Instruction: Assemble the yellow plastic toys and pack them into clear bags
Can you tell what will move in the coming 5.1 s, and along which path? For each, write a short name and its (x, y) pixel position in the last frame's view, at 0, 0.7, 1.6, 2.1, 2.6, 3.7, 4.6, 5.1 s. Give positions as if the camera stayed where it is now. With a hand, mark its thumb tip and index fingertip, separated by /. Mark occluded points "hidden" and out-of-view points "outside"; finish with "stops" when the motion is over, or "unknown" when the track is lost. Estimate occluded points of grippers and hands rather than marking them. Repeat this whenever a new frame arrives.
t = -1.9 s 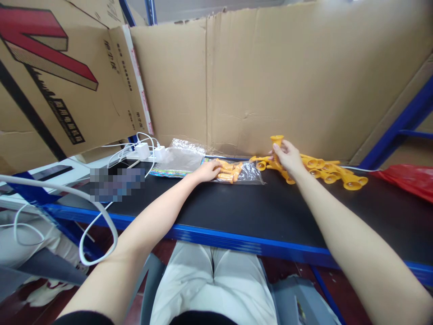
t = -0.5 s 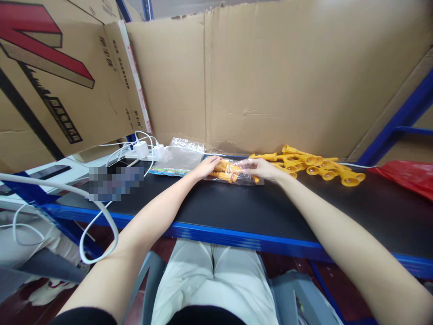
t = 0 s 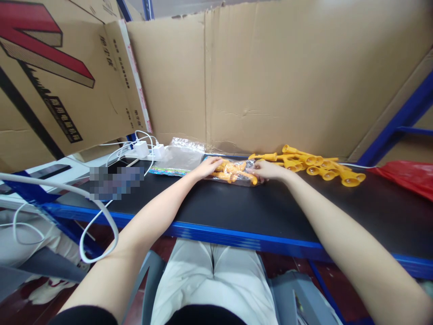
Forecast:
clear plastic bag of yellow toy horns: (232, 172) (233, 171) (231, 172) (229, 172) (228, 172) (231, 174) (234, 182) (232, 185)
yellow plastic toy horn: (244, 176) (237, 171) hidden hidden hidden hidden hidden hidden
left hand: (222, 161)/(225, 161) (219, 157)/(222, 158) (219, 161)/(222, 159) (215, 157)/(219, 156) (215, 162)/(219, 159) (219, 169)/(221, 161) (219, 163)/(219, 163) (218, 162)/(215, 161)
right hand: (246, 172)/(254, 176) (246, 166)/(244, 163) (237, 170)/(232, 170) unknown

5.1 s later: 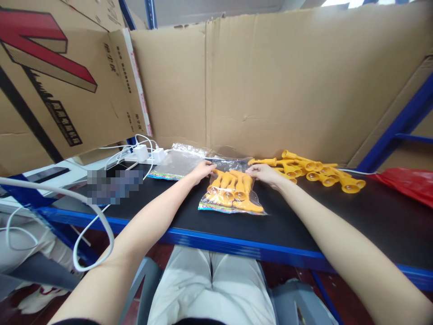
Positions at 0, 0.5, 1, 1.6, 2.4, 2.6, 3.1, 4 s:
clear plastic bag of yellow toy horns: (231, 190) (233, 192) (234, 193) (236, 193) (227, 191) (221, 192) (220, 192) (227, 186)
left hand: (218, 166)/(215, 165) (215, 168)/(215, 169) (215, 172)/(218, 167) (208, 172)/(216, 172) (205, 166)/(212, 170) (204, 167)/(210, 171) (210, 164)/(214, 169) (207, 164)/(213, 166)
right hand: (245, 173)/(248, 175) (247, 173)/(247, 173) (250, 175)/(244, 171) (253, 178)/(252, 177) (254, 181)/(251, 181) (251, 182)/(249, 185) (235, 179)/(243, 180) (234, 173)/(232, 172)

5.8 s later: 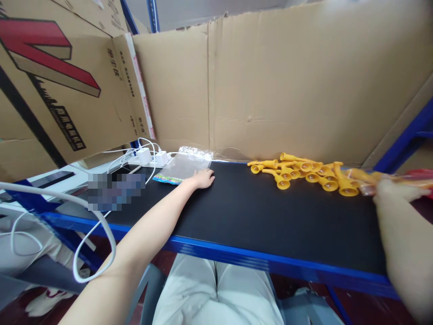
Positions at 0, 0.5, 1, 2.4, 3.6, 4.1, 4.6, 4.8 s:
clear plastic bag with colorful header: (184, 166) (184, 166) (185, 166) (235, 156) (235, 176) stops
left hand: (214, 177)/(214, 173) (214, 177)/(214, 173) (214, 176)/(214, 170) (220, 176)/(240, 163) (225, 181)/(216, 179) (224, 183)/(216, 179) (221, 179)/(215, 179) (218, 180)/(215, 178)

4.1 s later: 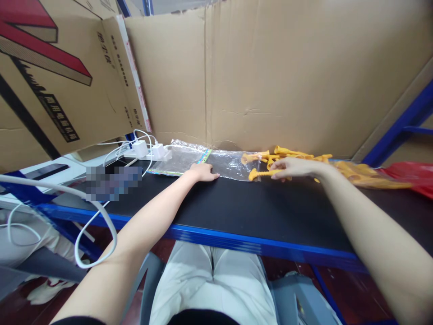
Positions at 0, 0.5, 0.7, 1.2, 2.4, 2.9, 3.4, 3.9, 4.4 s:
clear plastic bag with colorful header: (230, 165) (230, 166) (230, 165) (231, 165) (237, 170) (244, 170) (245, 170) (249, 174) (244, 173)
yellow plastic toy horn: (266, 173) (266, 172) (266, 172) (261, 168) (239, 174) (244, 174) (249, 174) (235, 174) (231, 176)
left hand: (221, 175)/(213, 171) (217, 172)/(212, 171) (215, 172)/(212, 171) (214, 173)/(212, 171) (208, 163)/(212, 158) (208, 171)/(207, 159) (211, 168)/(219, 164) (216, 169)/(220, 166) (211, 166)/(215, 163)

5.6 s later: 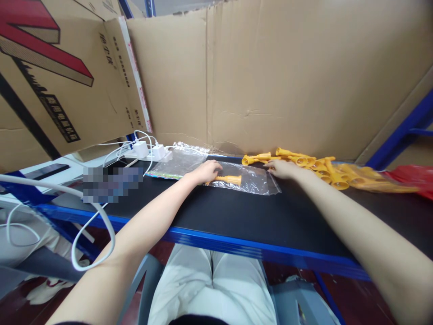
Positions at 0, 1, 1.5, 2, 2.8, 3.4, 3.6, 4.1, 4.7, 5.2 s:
yellow plastic toy horn: hidden (286, 145) (293, 180) (270, 181) (249, 176) (232, 171) stops
right hand: (269, 171)/(263, 167) (294, 147)/(296, 141) (307, 187)/(300, 181) (278, 186)/(275, 182) (260, 184)/(252, 176) (245, 176)/(241, 170) (245, 169)/(242, 170) (245, 188)/(239, 185) (250, 185)/(238, 179) (241, 183)/(238, 178)

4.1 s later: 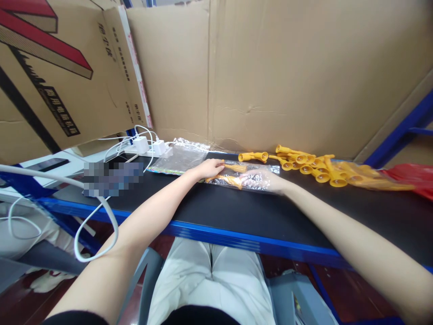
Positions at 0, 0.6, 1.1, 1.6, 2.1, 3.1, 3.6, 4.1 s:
yellow plastic toy horn: hidden hidden hidden hidden hidden (289, 155) (283, 170) (271, 173)
right hand: (245, 184)/(240, 181) (250, 181)/(239, 175) (241, 179)/(238, 175) (256, 176)/(251, 173) (273, 157)/(274, 153) (284, 152)/(286, 145) (269, 158)/(271, 149) (275, 178)/(274, 178)

